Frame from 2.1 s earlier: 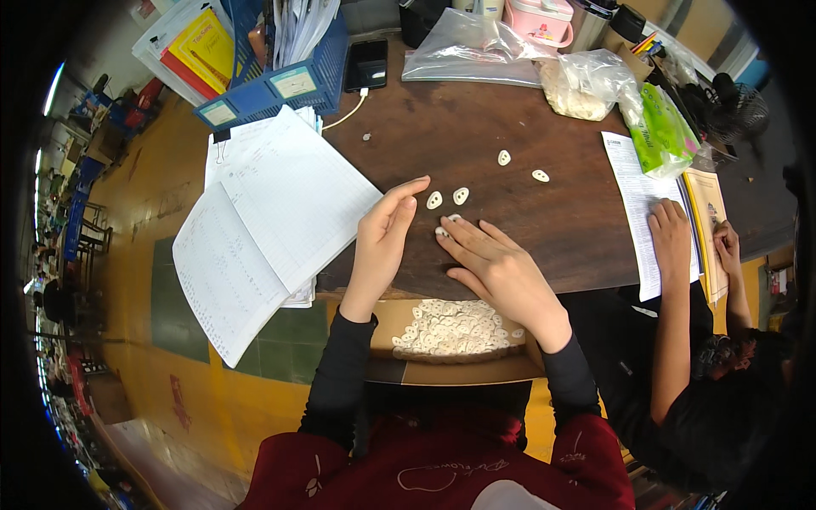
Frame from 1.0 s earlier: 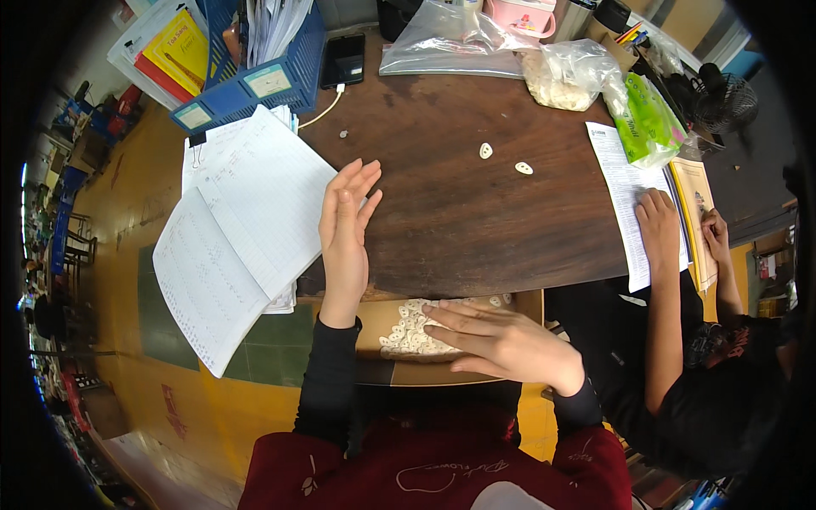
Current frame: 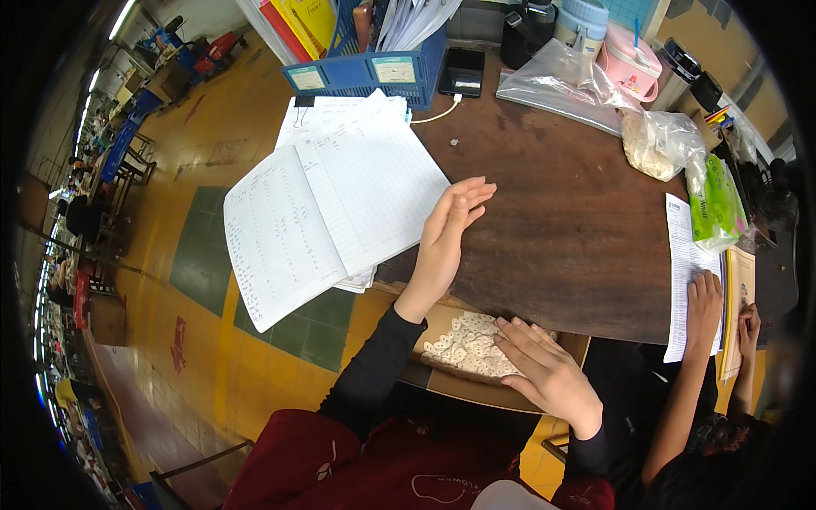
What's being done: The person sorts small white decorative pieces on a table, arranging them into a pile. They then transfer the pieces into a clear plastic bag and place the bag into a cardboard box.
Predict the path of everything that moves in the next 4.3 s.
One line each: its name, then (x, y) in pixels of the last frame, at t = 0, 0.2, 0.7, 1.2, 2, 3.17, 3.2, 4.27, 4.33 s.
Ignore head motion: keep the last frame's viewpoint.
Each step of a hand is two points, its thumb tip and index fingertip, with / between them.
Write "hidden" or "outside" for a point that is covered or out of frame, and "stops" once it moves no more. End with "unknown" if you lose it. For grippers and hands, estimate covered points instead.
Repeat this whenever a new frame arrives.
right hand: (500, 382)/(498, 340) (511, 381)/(511, 334) (540, 299)/(548, 257) (615, 343)/(615, 337) (601, 307)/(587, 254) (518, 358)/(486, 356) (520, 357)/(486, 352) (654, 278)/(648, 229) (672, 296)/(663, 235)

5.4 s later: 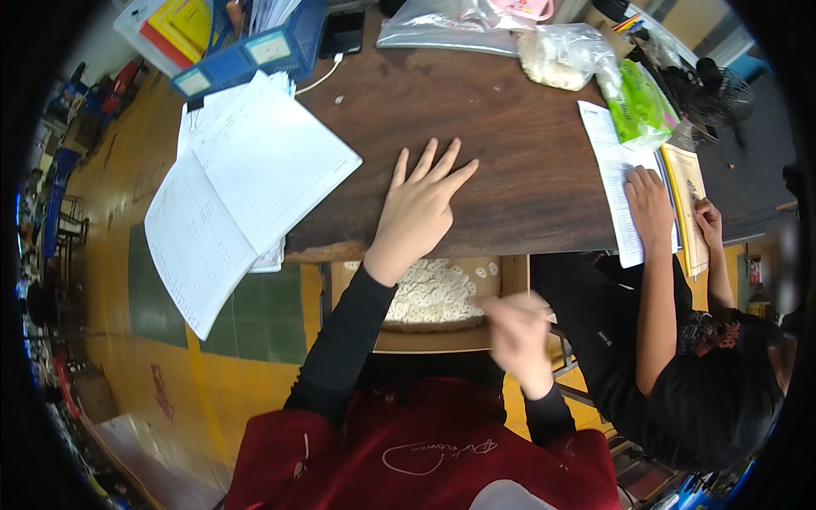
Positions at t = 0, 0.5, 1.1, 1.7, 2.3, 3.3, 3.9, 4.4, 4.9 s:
brown and navy cardboard box: (433, 302) (437, 298) (466, 369) (485, 304) (508, 209) (506, 231) stops
pile of small white pieces: (431, 293) (432, 292) (458, 371) (446, 321) (461, 222) (479, 244) stops
left hand: (435, 197)/(470, 161) (442, 190)/(471, 159) (321, 272)/(339, 230) (344, 212)/(367, 179) (373, 116)/(386, 91) (400, 297)/(393, 274) (400, 297)/(393, 275) (369, 402)/(399, 379) (404, 18)/outside
right hand: (500, 313)/(481, 290) (436, 359)/(425, 330) (521, 461)/(478, 445) (544, 372)/(526, 354) (470, 361)/(472, 357) (422, 311)/(421, 297) stops

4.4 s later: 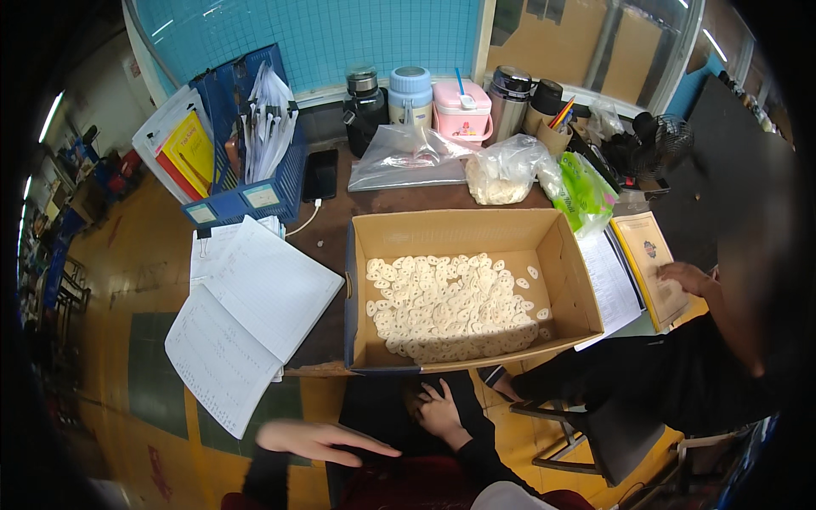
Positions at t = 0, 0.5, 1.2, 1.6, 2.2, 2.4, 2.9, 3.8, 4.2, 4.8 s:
clear zip bag with red print: (408, 161) (411, 156) (280, 61) (155, 397) (352, 478) (372, 449) (393, 426) (402, 421) (415, 410) (426, 452)
left hand: (359, 460)/(390, 442) (381, 157)/(355, 141) (177, 116)/(131, 87) (165, 477)/(116, 458) (320, 480)/(347, 473) (341, 446)/(364, 433) (358, 404)/(380, 391) (434, 431)/(419, 435) (372, 415)/(374, 407) (380, 428)/(387, 418)
right hand: (415, 411)/(416, 403) (418, 411)/(414, 401) (406, 409)/(400, 400) (327, 438)/(303, 377) (369, 412)/(330, 401) (405, 416)/(366, 395) (455, 410)/(447, 402) (435, 422)/(438, 400) (495, 414)/(491, 392) (478, 469)/(453, 450)

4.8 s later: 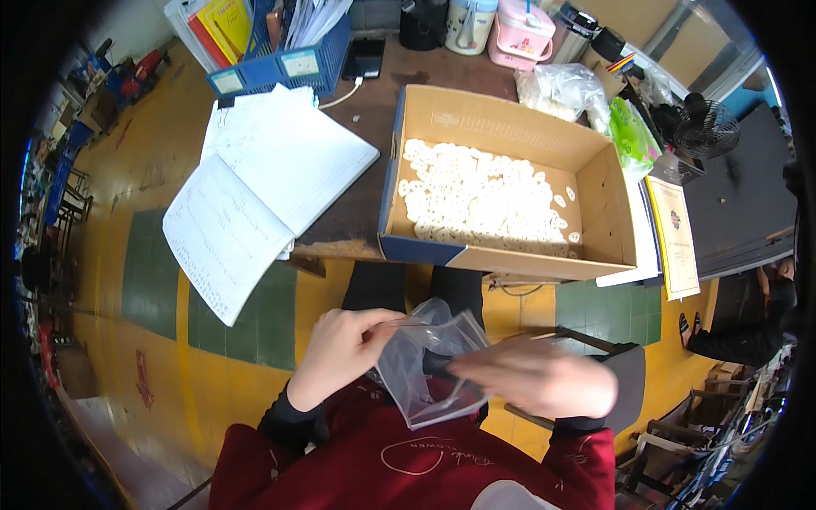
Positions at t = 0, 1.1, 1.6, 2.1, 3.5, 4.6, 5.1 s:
brown and navy cardboard box: (506, 187) (674, 207) (715, 128) (685, 69) (617, 1) outside outside
clear zip bag with red print: (431, 363) (392, 25) (483, 107) (466, 105) stops
pile of small white pieces: (481, 196) (607, 223) (650, 151) (608, 118) (435, 97) (447, 113) (447, 113)
left hand: (390, 327)/(397, 317) outside (551, 26)/(549, 35) (551, 51)/(547, 69) (546, 51)/(538, 62) (548, 63)/(547, 65) (543, 58)/(538, 66)

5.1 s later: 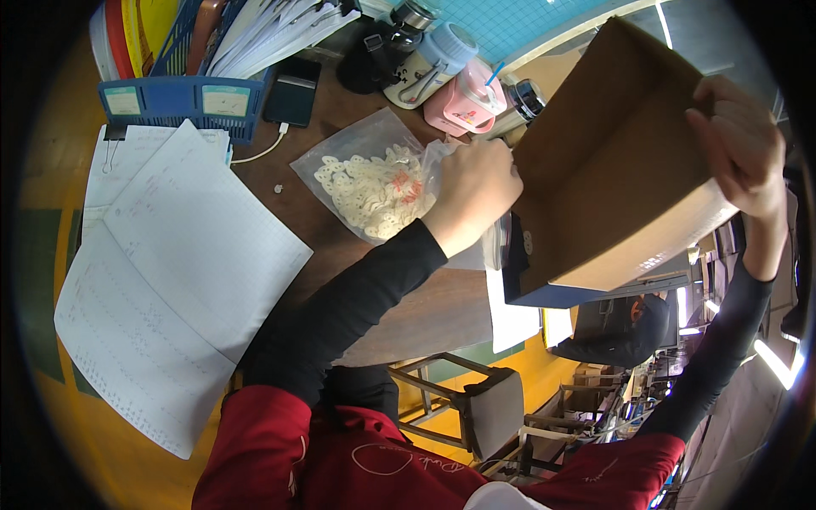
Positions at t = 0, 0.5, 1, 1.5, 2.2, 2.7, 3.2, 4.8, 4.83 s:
brown and navy cardboard box: (618, 172) (614, 170) (618, 174) (610, 191) (621, 187) (615, 186) (621, 211) (665, 222) (662, 226)
left hand: (506, 171)/(494, 176) (508, 182)/(485, 183) (506, 225)/(515, 210) (493, 230)/(495, 229) (494, 215)/(493, 201) (482, 209)/(483, 196) (484, 187)/(500, 169) (524, 192)/(514, 183) (521, 204)/(510, 198)
right hand: (697, 106)/(723, 140) (692, 121)/(720, 158) (715, 185)/(722, 222) (694, 210)/(704, 243) (689, 251)/(707, 274) (671, 282)/(697, 295) (687, 366)/(705, 332) (711, 299)/(712, 287) (712, 295)/(714, 284)

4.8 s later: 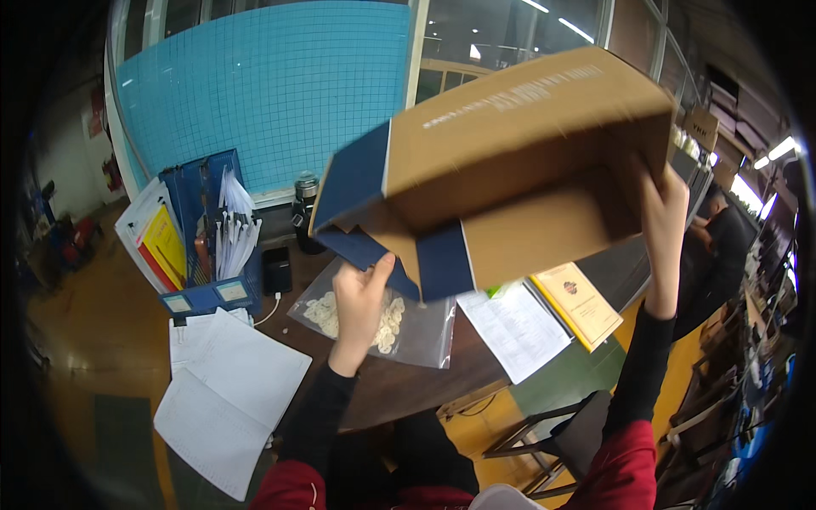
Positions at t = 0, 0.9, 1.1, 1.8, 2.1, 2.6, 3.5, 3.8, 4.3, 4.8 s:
brown and navy cardboard box: (497, 178) (342, 289) (340, 347) (276, 385) (268, 376) (286, 363) (283, 383) (283, 377) (287, 358) (238, 420)
left hand: (387, 259)/(383, 260) (405, 479)/(285, 416) (355, 433)/(306, 398) (328, 427)/(336, 410) (265, 349)/(264, 332) (295, 295)/(289, 286) (300, 350)/(297, 355) (298, 318)/(301, 307) (221, 355)/(243, 329) (207, 419)/(203, 393)
right hand: (639, 162)/(638, 151) (500, 193)/(499, 176) (401, 248)/(401, 226) (349, 363)/(317, 341) (309, 364)/(298, 323) (300, 300)/(292, 285) (303, 284)/(284, 267) (287, 310)/(288, 289) (301, 377)/(289, 342) (468, 301)/(465, 293)

